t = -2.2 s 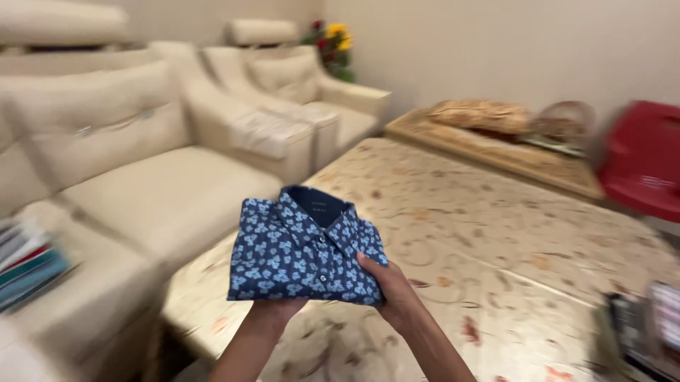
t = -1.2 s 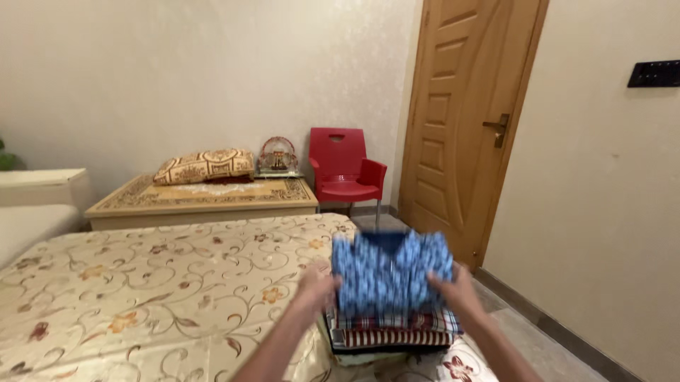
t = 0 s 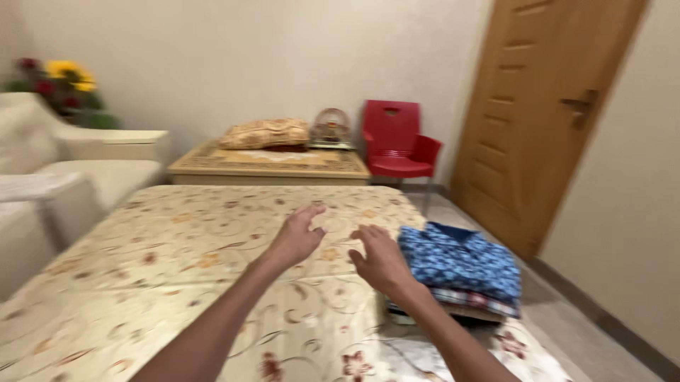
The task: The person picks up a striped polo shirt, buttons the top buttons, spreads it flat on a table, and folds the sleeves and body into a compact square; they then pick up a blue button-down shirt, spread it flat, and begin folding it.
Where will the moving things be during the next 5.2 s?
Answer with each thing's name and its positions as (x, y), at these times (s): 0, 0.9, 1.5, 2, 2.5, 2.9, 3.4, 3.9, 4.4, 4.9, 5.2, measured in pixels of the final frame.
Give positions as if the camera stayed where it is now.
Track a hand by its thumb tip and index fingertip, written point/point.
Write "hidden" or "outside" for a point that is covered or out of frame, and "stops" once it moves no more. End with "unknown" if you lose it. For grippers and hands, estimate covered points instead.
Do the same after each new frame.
black, yellow and white striped polo shirt: hidden hidden hidden hidden hidden hidden hidden hidden hidden outside (13, 271)

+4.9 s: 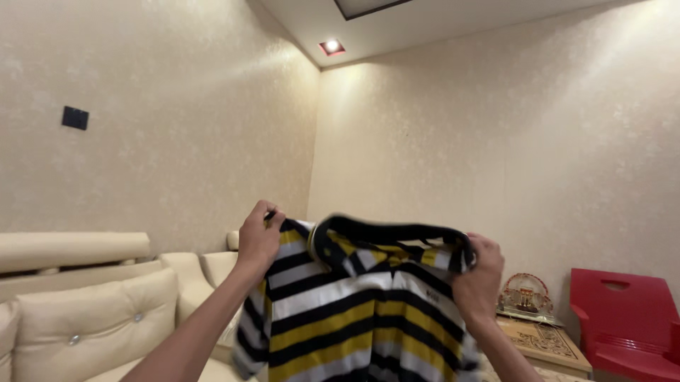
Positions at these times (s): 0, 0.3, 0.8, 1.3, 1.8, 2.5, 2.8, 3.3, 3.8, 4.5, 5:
black, yellow and white striped polo shirt: (361, 313) (378, 330) outside outside outside outside outside outside outside outside outside
left hand: (282, 212)/(278, 214) (314, 235)/(310, 236) (329, 378)/(325, 373) outside outside outside outside outside outside outside outside
right hand: (454, 247)/(457, 239) (475, 276)/(477, 267) outside outside outside outside outside outside outside outside outside

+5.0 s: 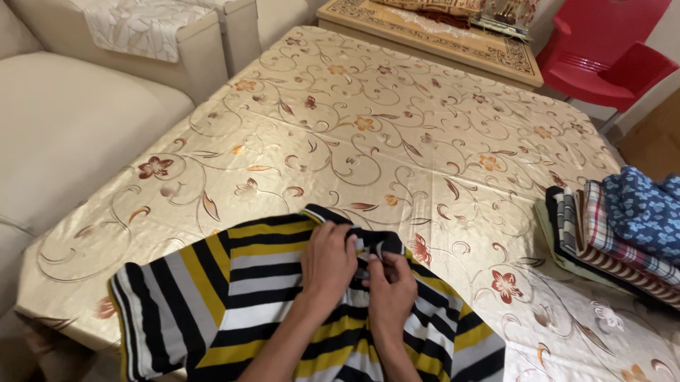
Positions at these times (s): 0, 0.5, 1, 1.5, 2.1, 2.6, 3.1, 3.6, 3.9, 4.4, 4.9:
black, yellow and white striped polo shirt: (324, 313) (316, 319) (319, 332) (317, 317) (314, 323) (316, 305) (265, 274) (293, 58) outside outside (415, 155)
left hand: (353, 236)/(348, 230) (356, 245)/(354, 237) (354, 245)/(353, 240) (342, 242)/(344, 237) (345, 238)/(344, 233) (323, 232)/(322, 222) (341, 191)/(346, 209) outside unknown
right hand: (373, 255)/(377, 256) (363, 241)/(369, 239) (361, 246)/(368, 245) (354, 248)/(358, 242) (350, 245)/(354, 244) (396, 244)/(400, 240) (340, 241)/(335, 238) (404, 107)/(386, 101) (468, 12)/outside unknown

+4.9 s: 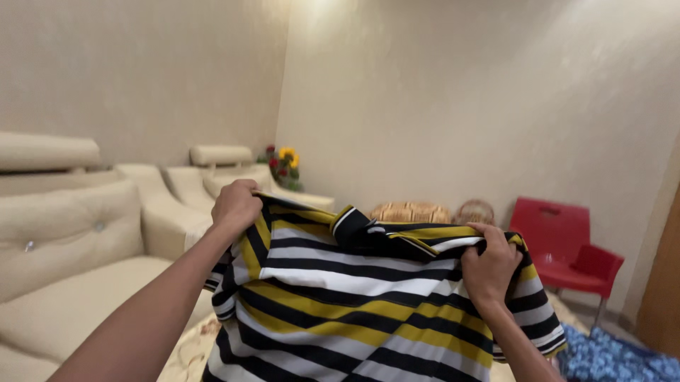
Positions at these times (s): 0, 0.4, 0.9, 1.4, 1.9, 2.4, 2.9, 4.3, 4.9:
black, yellow and white striped polo shirt: (361, 308) outside outside outside outside (308, 376) outside (323, 334) (334, 344)
left hand: (251, 204)/(258, 194) (250, 313)/(261, 310) (294, 342)/(289, 339) (327, 329)/(327, 328) (244, 361)/(235, 360) (225, 304)/(225, 310) (249, 338)/(239, 333) (250, 351)/(231, 361) (229, 378)/(229, 360)
right hand: (473, 248)/(470, 227) (446, 335)/(443, 317) (402, 360)/(407, 350) (373, 349)/(378, 355) (386, 357)/(389, 352) (321, 379)/(329, 362) (401, 364)/(411, 357) outside outside

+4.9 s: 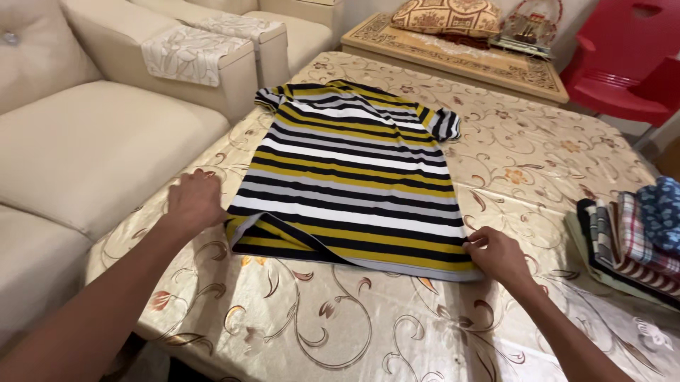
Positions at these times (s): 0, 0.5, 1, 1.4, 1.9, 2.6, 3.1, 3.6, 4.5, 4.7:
black, yellow and white striped polo shirt: (351, 180) (343, 181) (340, 182) (339, 185) (336, 239) (336, 281) (336, 281) (336, 281) (345, 247) (348, 257)
left hand: (223, 218)/(218, 198) (251, 248)/(261, 227) (202, 247)/(208, 238) (188, 243)/(203, 226) (137, 355)/(161, 338) (194, 283)/(182, 252) (304, 266)/(303, 240) (294, 360)/(292, 318) (209, 211)/(205, 199) (269, 231)/(276, 200)
right hand: (464, 245)/(470, 236) (436, 265)/(436, 257) (433, 277)/(432, 259) (435, 283)/(433, 262) (471, 341)/(467, 335) (459, 300)/(479, 283) (378, 272)/(390, 249) (391, 367)/(407, 330) (276, 241)/(291, 219) (276, 239)/(294, 217)

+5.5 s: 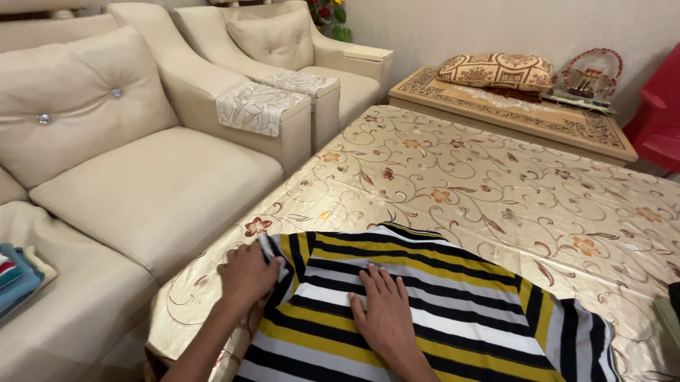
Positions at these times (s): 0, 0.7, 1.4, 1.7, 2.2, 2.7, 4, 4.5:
black, yellow and white striped polo shirt: (409, 318) (407, 315) (409, 306) (409, 306) (409, 306) (421, 321) (440, 306) (434, 328)
left hand: (279, 262)/(261, 255) (230, 262)/(230, 238) (327, 257)/(323, 245) (410, 271)/(408, 247) (450, 277)/(445, 251) (597, 347)/(583, 308) (626, 342)/(622, 311) (398, 284)/(387, 257)
right hand: (354, 294)/(366, 272) (353, 291)/(365, 269) (515, 298)/(531, 284) (437, 260)/(445, 242) (620, 310)/(640, 308) (632, 320)/(646, 335) (666, 359)/(673, 352) (598, 331)/(609, 307)

